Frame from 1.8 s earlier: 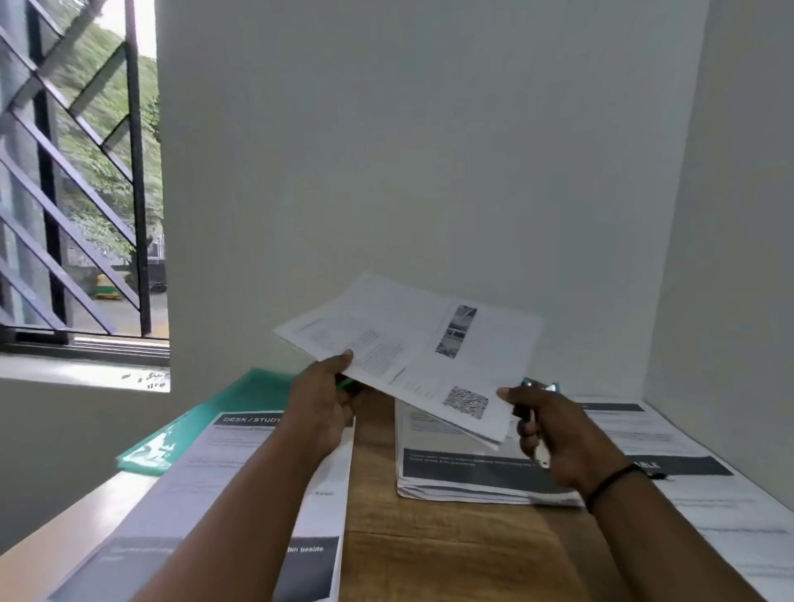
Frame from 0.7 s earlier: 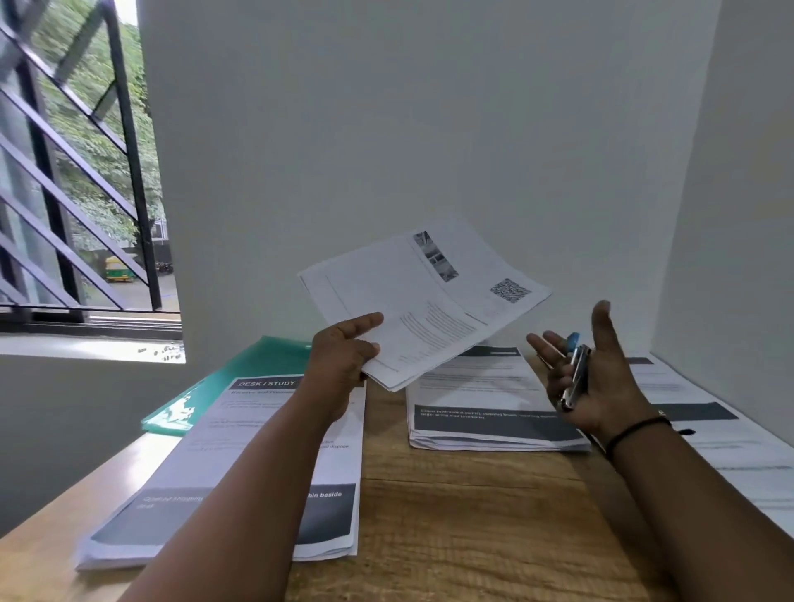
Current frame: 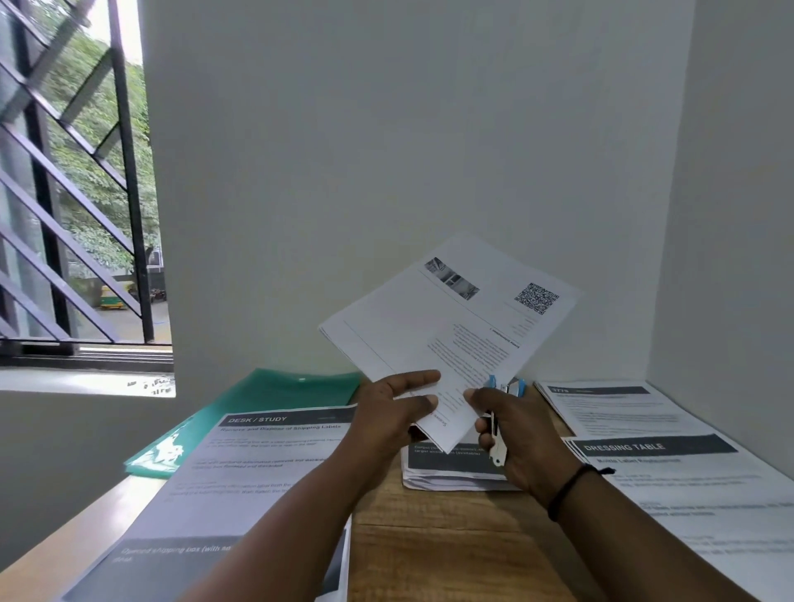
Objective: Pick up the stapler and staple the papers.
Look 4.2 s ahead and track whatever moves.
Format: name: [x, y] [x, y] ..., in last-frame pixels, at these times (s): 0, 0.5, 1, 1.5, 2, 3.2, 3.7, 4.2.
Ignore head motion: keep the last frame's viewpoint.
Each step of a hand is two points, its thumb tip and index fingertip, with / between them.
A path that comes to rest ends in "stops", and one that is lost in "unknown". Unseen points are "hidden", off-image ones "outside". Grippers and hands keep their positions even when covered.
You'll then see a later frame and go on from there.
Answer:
blue and silver stapler: [498, 421] [477, 441] [456, 432] [462, 423] [469, 399] [469, 433] [454, 432] [447, 429]
paper stack with QR code: [453, 333] [386, 320] [390, 279] [382, 305] [376, 298] [396, 391] [390, 387] [385, 380]
left hand: [438, 402]/[443, 378] [399, 379]/[395, 345] [406, 371]/[403, 333] [423, 380]/[404, 329] [415, 378]/[395, 330] [426, 409]/[396, 372] [417, 397]/[406, 361] [414, 391]/[404, 355]
right hand: [467, 397]/[471, 386] [457, 396]/[440, 412] [443, 395]/[428, 407] [456, 384]/[438, 400] [434, 403]/[444, 384] [453, 413]/[437, 425] [442, 407]/[436, 426] [441, 408]/[436, 417]

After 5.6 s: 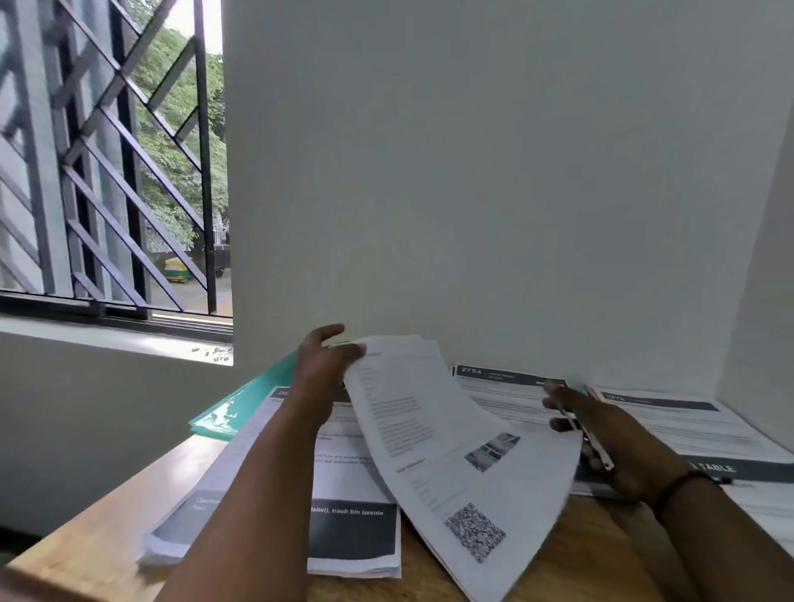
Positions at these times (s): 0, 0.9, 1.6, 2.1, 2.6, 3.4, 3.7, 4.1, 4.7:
blue and silver stapler: [583, 431] [541, 417] [559, 411] [579, 426] [611, 416] [615, 382] [659, 358] [591, 364] [601, 382]
paper stack with QR code: [457, 453] [465, 478] [388, 463] [386, 447] stops
paper stack headed 2754 Living Room: [515, 410] [515, 410] [515, 410] [515, 410] [560, 430] [561, 393] [596, 327] [516, 333] [544, 351]
left hand: [361, 349]/[350, 330] [361, 366]/[359, 373] [375, 362]/[340, 325] [515, 457]/[462, 412] [510, 462]/[462, 419] [503, 444]/[461, 412] [464, 355]/[456, 364] [432, 339]/[438, 338] [469, 379]/[453, 359]
right hand: [536, 391]/[540, 414] [514, 437]/[532, 447] [530, 428]/[559, 414] [563, 444]/[584, 431] [581, 446]/[597, 445] [598, 402]/[605, 406] [615, 358]/[631, 365] [558, 362]/[566, 369] [569, 380]/[579, 385]

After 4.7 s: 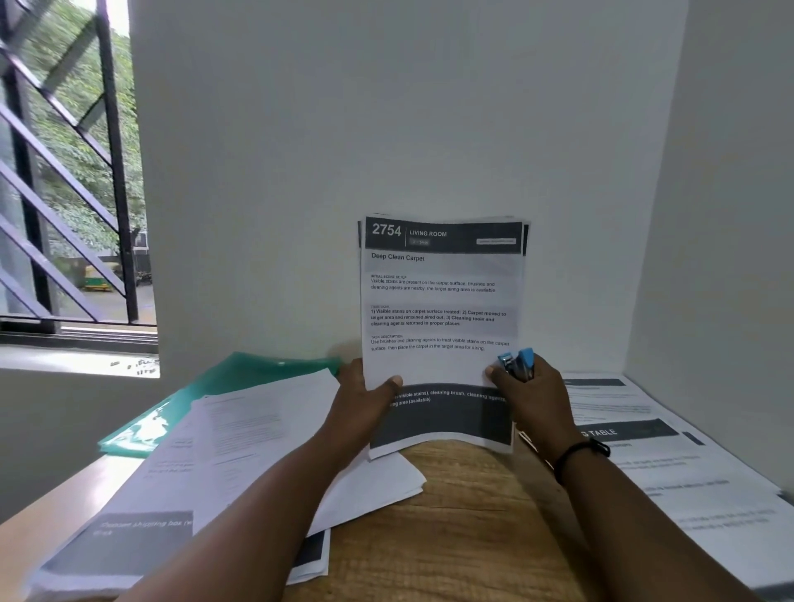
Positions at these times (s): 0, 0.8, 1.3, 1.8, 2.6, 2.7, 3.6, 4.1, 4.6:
blue and silver stapler: [519, 365] [497, 367] [493, 365] [485, 404] [545, 371] [543, 372] [528, 382] [530, 385] [554, 369]
paper stack headed 2754 Living Room: [442, 335] [422, 325] [404, 353] [360, 325] [422, 347] [420, 346] [430, 351] [433, 350] [436, 342]
left hand: [399, 371]/[384, 353] [382, 350]/[382, 342] [383, 362]/[382, 352] [352, 339]/[345, 329] [295, 331]/[300, 342] [312, 347]/[315, 358] [374, 375]/[370, 365] [376, 394]/[376, 381] [393, 390]/[382, 337]
right hand: [491, 366]/[500, 370] [478, 363]/[507, 323] [472, 367]/[477, 336] [443, 373]/[447, 387] [507, 393]/[499, 390] [507, 391]/[506, 391] [504, 391]/[512, 397] [504, 398]/[509, 395] [526, 371]/[535, 378]

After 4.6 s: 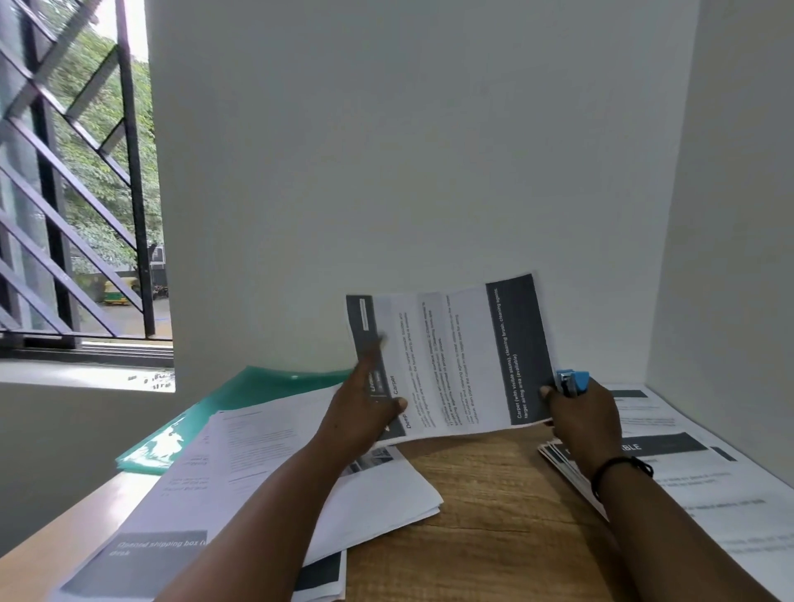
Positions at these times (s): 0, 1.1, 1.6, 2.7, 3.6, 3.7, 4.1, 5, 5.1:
blue and silver stapler: [572, 382] [455, 461] [445, 454] [443, 446] [443, 437] [451, 438] [517, 417] [500, 425] [504, 421]
paper stack headed 2754 Living Room: [452, 359] [412, 392] [405, 395] [409, 389] [414, 400] [414, 399] [417, 360] [434, 500] [453, 499]
left hand: [407, 406]/[395, 352] [423, 425]/[430, 429] [416, 419]/[424, 422] [416, 414]/[419, 387] [409, 407]/[424, 378] [407, 406]/[424, 375] [391, 361]/[391, 331] [363, 437]/[339, 407] [365, 427]/[334, 376]
right hand: [543, 385]/[553, 392] [423, 423]/[420, 432] [430, 382]/[401, 424] [430, 405]/[414, 437] [434, 403]/[424, 421] [436, 402]/[424, 428] [529, 355]/[497, 395] [481, 459]/[499, 446] [483, 449]/[497, 433]

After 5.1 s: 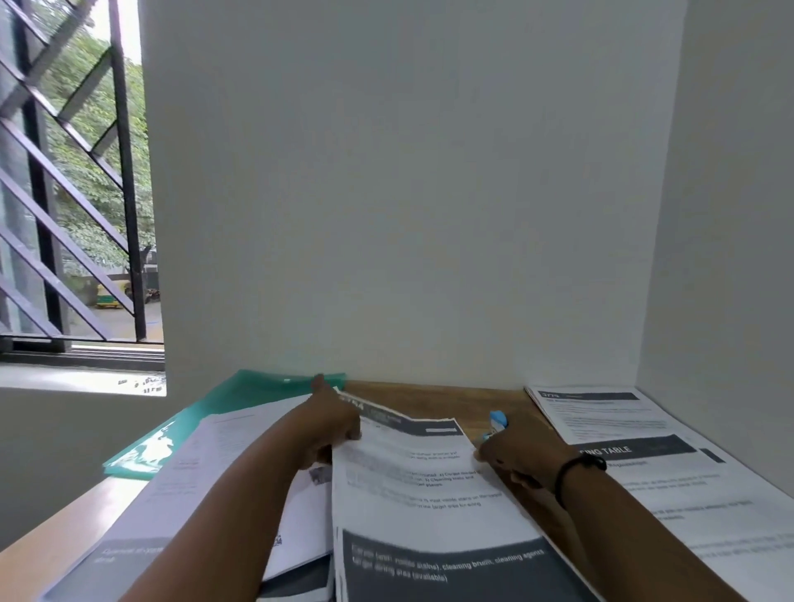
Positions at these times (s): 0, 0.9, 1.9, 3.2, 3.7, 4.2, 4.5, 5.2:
blue and silver stapler: [495, 425] [437, 485] outside [702, 500] [664, 388] [500, 415] [565, 379] [614, 346]
paper stack headed 2754 Living Room: [437, 503] [449, 449] [466, 456] stops
paper stack headed Dressing Table: [672, 499] [672, 499] [672, 499] [558, 386] [451, 336] [390, 378] [438, 369] [472, 356]
left hand: [356, 431]/[326, 380] [389, 440]/[361, 423] [625, 469]/[588, 475] [532, 420]/[530, 413] [423, 342]/[419, 343] [369, 379]/[371, 377] [351, 376]/[352, 372] [378, 399]/[382, 388]
right hand: [475, 452]/[489, 437] [416, 532]/[422, 473] outside [665, 493]/[669, 484] [585, 379]/[642, 349] [466, 398]/[478, 404] [531, 379]/[542, 382] [576, 341]/[586, 339]

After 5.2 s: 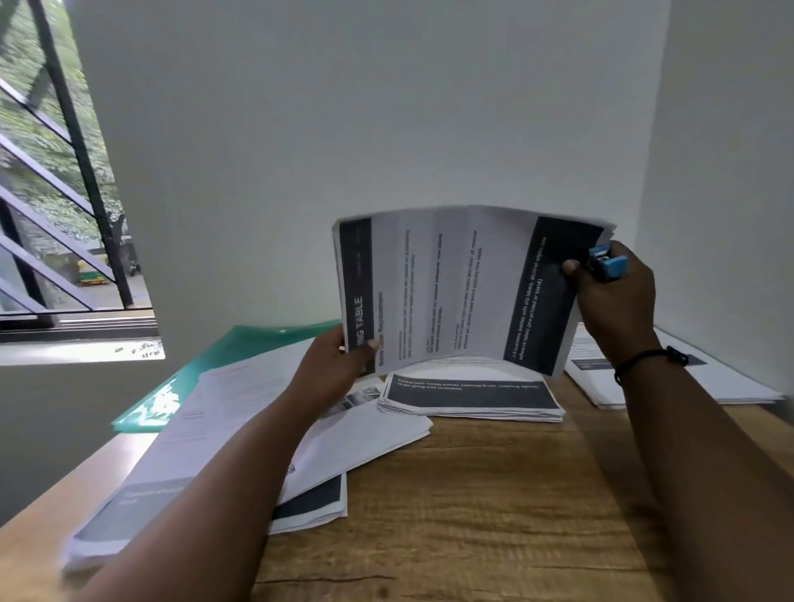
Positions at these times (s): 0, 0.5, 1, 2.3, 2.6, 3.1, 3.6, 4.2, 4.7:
blue and silver stapler: [605, 263] [580, 307] [573, 296] [426, 367] [435, 363] [425, 366] [420, 368] [445, 361] [564, 332]
paper stack headed Dressing Table: [465, 292] [458, 312] [450, 313] [372, 318] [367, 313] [383, 326] [383, 327] [384, 323] [443, 316]
left hand: [374, 337]/[377, 326] [377, 330]/[383, 326] [374, 332]/[339, 281] [381, 345]/[368, 297] [382, 337]/[362, 291] [404, 360]/[388, 307] [398, 363]/[385, 305] [391, 358]/[381, 299] [333, 325]/[341, 274]
right hand: [568, 262]/[578, 258] [540, 308]/[553, 313] [538, 306]/[547, 305] [418, 340]/[398, 359] [425, 337]/[410, 346] [412, 341]/[397, 350] [405, 344]/[395, 348] [431, 333]/[418, 348] [578, 282]/[543, 315]

